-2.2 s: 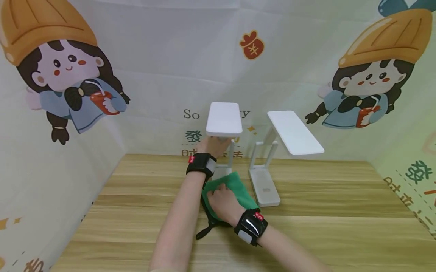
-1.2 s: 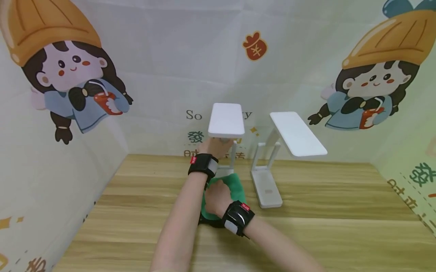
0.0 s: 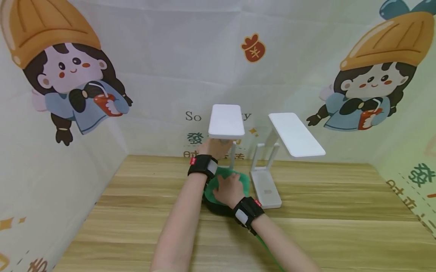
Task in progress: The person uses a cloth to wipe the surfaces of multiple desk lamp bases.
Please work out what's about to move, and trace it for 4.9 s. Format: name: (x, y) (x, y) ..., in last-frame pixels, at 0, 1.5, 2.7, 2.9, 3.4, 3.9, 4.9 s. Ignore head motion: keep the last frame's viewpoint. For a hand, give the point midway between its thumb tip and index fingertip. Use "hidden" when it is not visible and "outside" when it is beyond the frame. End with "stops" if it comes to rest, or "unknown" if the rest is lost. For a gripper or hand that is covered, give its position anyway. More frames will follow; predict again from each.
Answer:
green cloth with black trim: (226, 191) (231, 193) (268, 186) (269, 187) (269, 195) (269, 195) (269, 199)
left hand: (223, 138) (223, 139) (255, 141) (260, 141) (265, 145) stops
right hand: (213, 179) (217, 184) (258, 174) (260, 174) (254, 183) (255, 186) (255, 188)

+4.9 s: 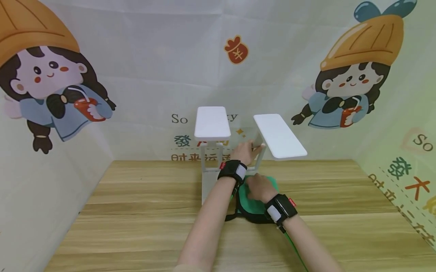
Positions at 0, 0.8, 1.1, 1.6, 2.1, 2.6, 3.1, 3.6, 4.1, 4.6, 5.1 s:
green cloth with black trim: (258, 199) (257, 190) (259, 200) (259, 199) (259, 198) (260, 197) (263, 198) (262, 196) (263, 195) (263, 195) (268, 205)
right hand: (244, 188) (242, 182) (245, 189) (245, 188) (244, 187) (246, 186) (252, 184) (251, 182) (251, 182) (251, 181) (253, 194)

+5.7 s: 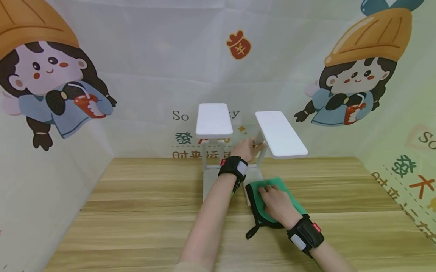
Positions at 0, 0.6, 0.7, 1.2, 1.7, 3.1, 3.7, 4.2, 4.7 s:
green cloth with black trim: (275, 202) (273, 203) (272, 203) (272, 204) (274, 204) (263, 200) (259, 198) (256, 196) (256, 193)
right hand: (254, 191) (252, 192) (250, 191) (250, 194) (251, 194) (236, 194) (236, 191) (240, 190) (238, 186)

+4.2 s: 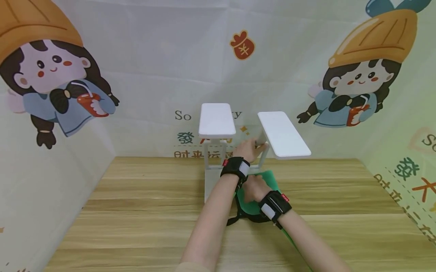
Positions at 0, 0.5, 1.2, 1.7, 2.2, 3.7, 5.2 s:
green cloth with black trim: (258, 196) (257, 193) (258, 196) (266, 193) (265, 196) (265, 190) (267, 202)
right hand: (242, 190) (239, 186) (237, 189) (248, 179) (251, 182) (251, 179) (252, 192)

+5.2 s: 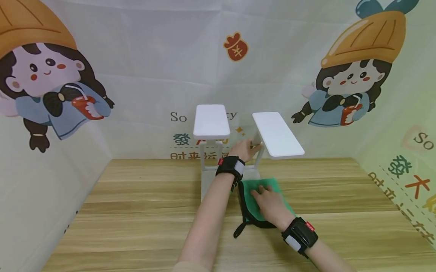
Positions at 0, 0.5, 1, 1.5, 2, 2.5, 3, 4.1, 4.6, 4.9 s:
green cloth with black trim: (264, 202) (260, 203) (257, 199) (255, 199) (253, 192) (253, 192) (257, 192) (262, 194) (262, 197) (267, 200)
right hand: (248, 193) (242, 195) (237, 190) (234, 189) (233, 185) (234, 183) (240, 179) (248, 181) (248, 183) (250, 187)

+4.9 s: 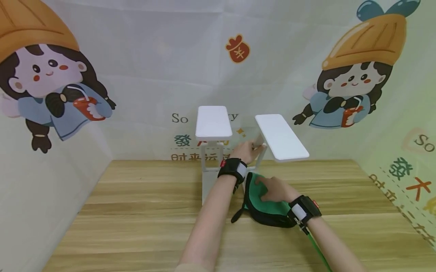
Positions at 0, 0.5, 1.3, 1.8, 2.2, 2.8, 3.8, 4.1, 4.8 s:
green cloth with black trim: (268, 201) (264, 205) (267, 206) (257, 200) (257, 204) (255, 199) (260, 209) (267, 210) (264, 208)
right hand: (250, 188) (247, 195) (248, 194) (234, 191) (236, 194) (235, 189) (243, 198) (250, 197) (245, 197)

